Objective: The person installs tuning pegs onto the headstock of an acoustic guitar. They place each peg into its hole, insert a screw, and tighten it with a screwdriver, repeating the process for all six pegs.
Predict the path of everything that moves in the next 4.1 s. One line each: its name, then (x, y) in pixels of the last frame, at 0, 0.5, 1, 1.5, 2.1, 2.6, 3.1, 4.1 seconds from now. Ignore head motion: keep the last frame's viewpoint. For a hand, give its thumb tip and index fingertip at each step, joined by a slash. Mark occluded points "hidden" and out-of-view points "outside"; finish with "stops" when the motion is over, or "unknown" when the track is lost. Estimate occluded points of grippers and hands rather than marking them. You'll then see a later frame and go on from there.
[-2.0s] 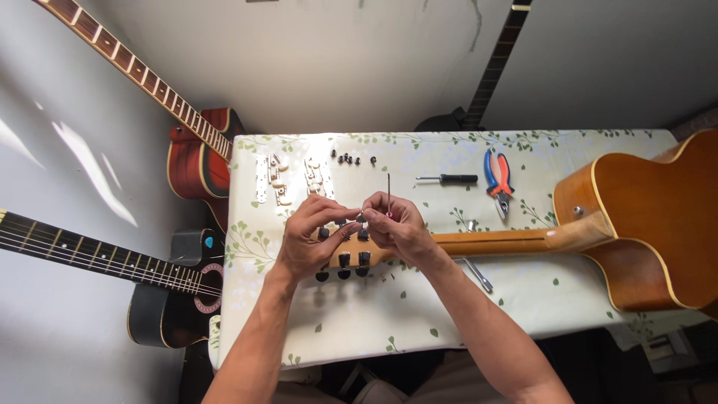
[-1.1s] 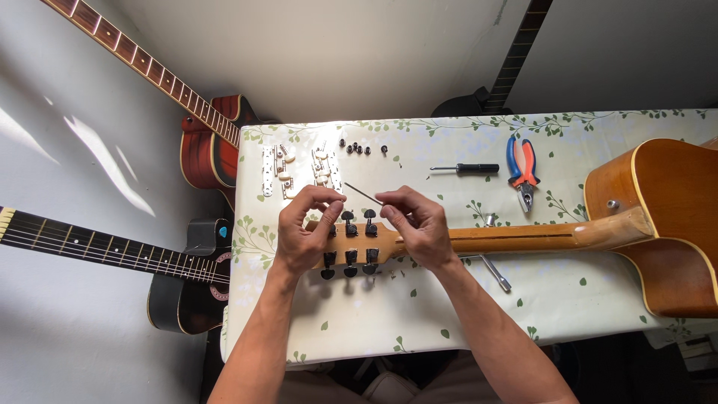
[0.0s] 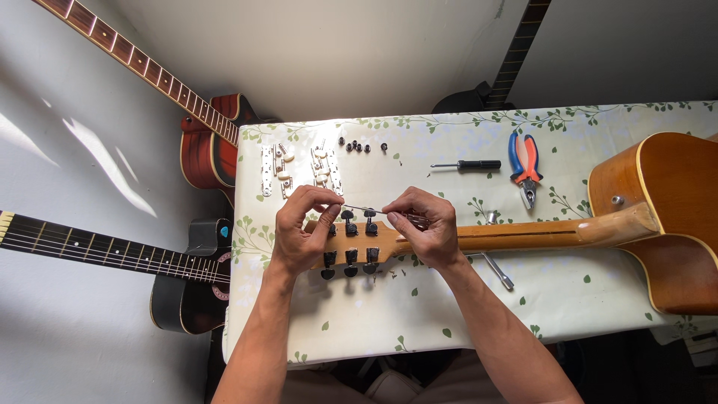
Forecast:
small screwdriver with clear red handle: (385, 213) (384, 213) (388, 216) (400, 200) (401, 212) (402, 210) (406, 212) (394, 207)
tiny metal screw: (342, 205) (344, 206) (346, 212) (355, 213) (379, 231) (383, 233) (381, 229) (377, 223)
left hand: (337, 202)/(343, 203) (339, 203)/(344, 203) (342, 211)/(344, 212) (352, 213)/(353, 213) (375, 234)/(378, 230) (368, 223)/(369, 212) (372, 229)/(378, 217) (372, 220)/(376, 217)
right hand: (387, 214)/(383, 216) (387, 214)/(383, 216) (394, 218)/(385, 218) (406, 194)/(412, 175) (400, 210)/(418, 176) (395, 209)/(407, 175) (400, 219)/(403, 200) (396, 218)/(409, 193)

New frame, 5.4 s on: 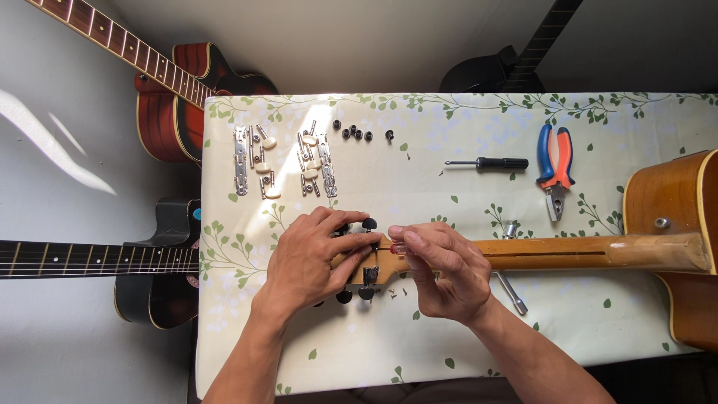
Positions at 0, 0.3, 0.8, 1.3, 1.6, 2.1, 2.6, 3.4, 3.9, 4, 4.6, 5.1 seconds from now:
small screwdriver with clear red handle: (396, 248) (394, 250) (401, 255) (393, 262) (398, 259) (404, 262) (402, 262) (397, 267) stops
tiny metal screw: (376, 248) (375, 250) (378, 266) hidden hidden hidden hidden hidden hidden hidden hidden hidden
left hand: (369, 246)/(377, 240) (371, 246)/(377, 240) (364, 245)/(373, 246) (387, 255)/(387, 253) (385, 254)/(385, 259) (386, 254)/(388, 258) (385, 251)/(387, 257) (380, 247)/(385, 255) stops
right hand: (404, 254)/(399, 241) (405, 254)/(396, 245) (406, 257)/(406, 250) (395, 262)/(387, 260) (395, 266)/(400, 265) (398, 265)/(404, 271) (401, 261)/(401, 262) (399, 266)/(397, 268) (399, 272)/(395, 272) (397, 271)/(394, 274) (402, 267)/(400, 271) (403, 269)/(399, 275)

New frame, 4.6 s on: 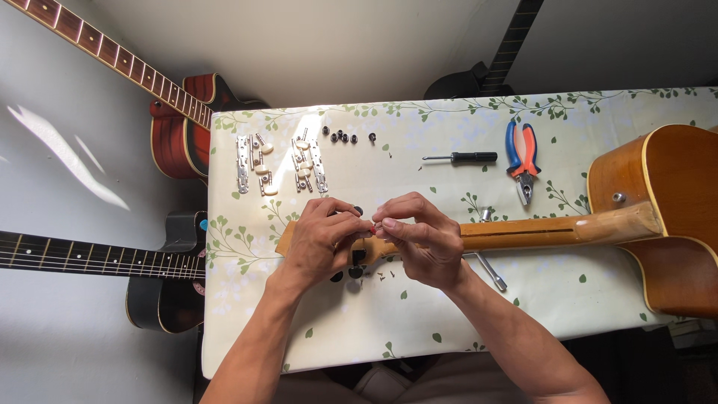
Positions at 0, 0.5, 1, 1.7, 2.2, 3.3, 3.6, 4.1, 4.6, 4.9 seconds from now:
left hand: (363, 228)/(367, 236) (363, 229)/(367, 235) (367, 231)/(370, 231) (362, 229)/(369, 234) (365, 230)/(371, 232) (346, 229)/(323, 229) (346, 231)/(322, 229) (353, 238)/(324, 230) stops
right hand: (379, 229)/(376, 228) (380, 231)/(375, 231) (378, 232)/(371, 230) (378, 233)/(372, 238) (375, 236)/(375, 237) (391, 241)/(387, 237) (379, 234)/(384, 229) (391, 231)/(383, 233) (394, 236)/(395, 230) (391, 236)/(393, 232)

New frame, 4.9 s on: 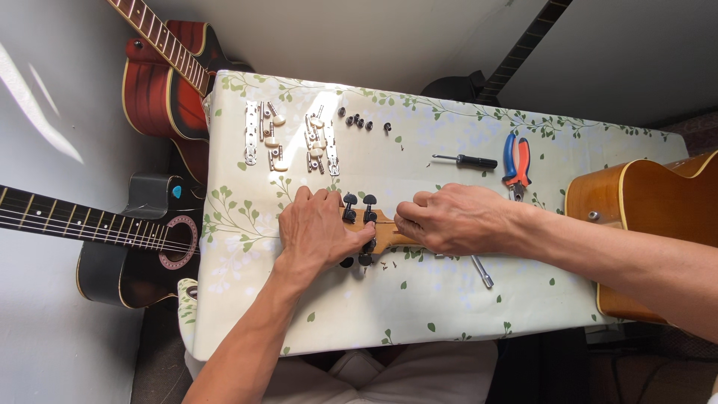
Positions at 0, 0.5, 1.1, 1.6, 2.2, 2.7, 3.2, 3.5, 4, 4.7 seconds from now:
small screwdriver with clear red handle: (399, 221) (399, 220) (403, 222) (397, 221) (395, 220) (402, 222) (444, 225) (421, 259) (411, 267) (437, 237)
left hand: (374, 226)/(339, 212) (374, 227)/(340, 212) (373, 228)/(337, 213) (375, 226)/(339, 214) (376, 223)/(340, 212) (372, 229)/(340, 213) (360, 199)/(360, 183) (362, 207)/(359, 193) (355, 184)/(346, 175) (383, 214)/(391, 211)
right hand: (418, 228)/(418, 224) (420, 224)/(412, 225) (421, 227)/(423, 219) (433, 233)/(416, 216) (426, 232)/(412, 222) (421, 231)/(417, 222) (447, 233)/(441, 229) (410, 261)/(409, 259) (405, 270)/(401, 263) (414, 240)/(413, 237)

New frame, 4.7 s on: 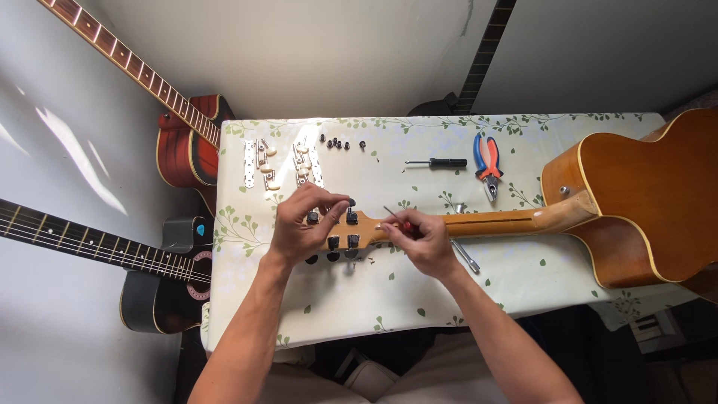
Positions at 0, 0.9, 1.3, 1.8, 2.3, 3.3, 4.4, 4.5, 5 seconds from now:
small screwdriver with clear red handle: (404, 224) (370, 206) (368, 206) (369, 206) (367, 203) (372, 176) (357, 194) stops
tiny metal screw: (378, 227) (338, 197) (338, 196) (339, 195) (336, 194) (344, 199) (341, 213) (340, 213) (338, 199)
left hand: (345, 204)/(349, 199) (328, 191)/(333, 193) (325, 190)/(330, 194) (326, 190)/(332, 193) (333, 194)/(333, 195) (342, 202)/(343, 201) (334, 209)/(329, 195) stops
right hand: (384, 230)/(383, 228) (374, 208)/(357, 194) (374, 207)/(355, 193) (374, 207)/(355, 193) (373, 205)/(358, 194) (370, 174)/(385, 141) (353, 202)/(363, 173) stops

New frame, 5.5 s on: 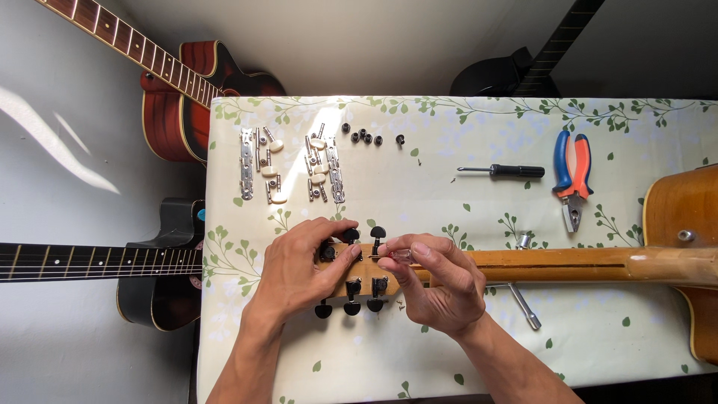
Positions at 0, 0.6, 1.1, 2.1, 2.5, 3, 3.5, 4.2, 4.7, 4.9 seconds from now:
small screwdriver with clear red handle: (395, 256) (383, 252) (376, 260) (380, 287) (384, 277) (376, 283) (379, 283) (384, 278) (379, 279) (386, 278)
tiny metal screw: (368, 257) (356, 255) (354, 264) (357, 305) (356, 295) (354, 299) (358, 297) stops
left hand: (355, 248)/(355, 228) (354, 245)/(356, 226) (352, 249)/(354, 226) (355, 259)/(360, 232) stops
right hand: (388, 261)/(418, 255) (378, 256)/(404, 249) (385, 263)/(384, 253) (387, 284)/(377, 289) (385, 269)/(394, 269) (380, 281)/(372, 284) (377, 281)/(374, 284) (378, 278)/(378, 280) (377, 278)/(376, 284) (380, 277)/(383, 279)

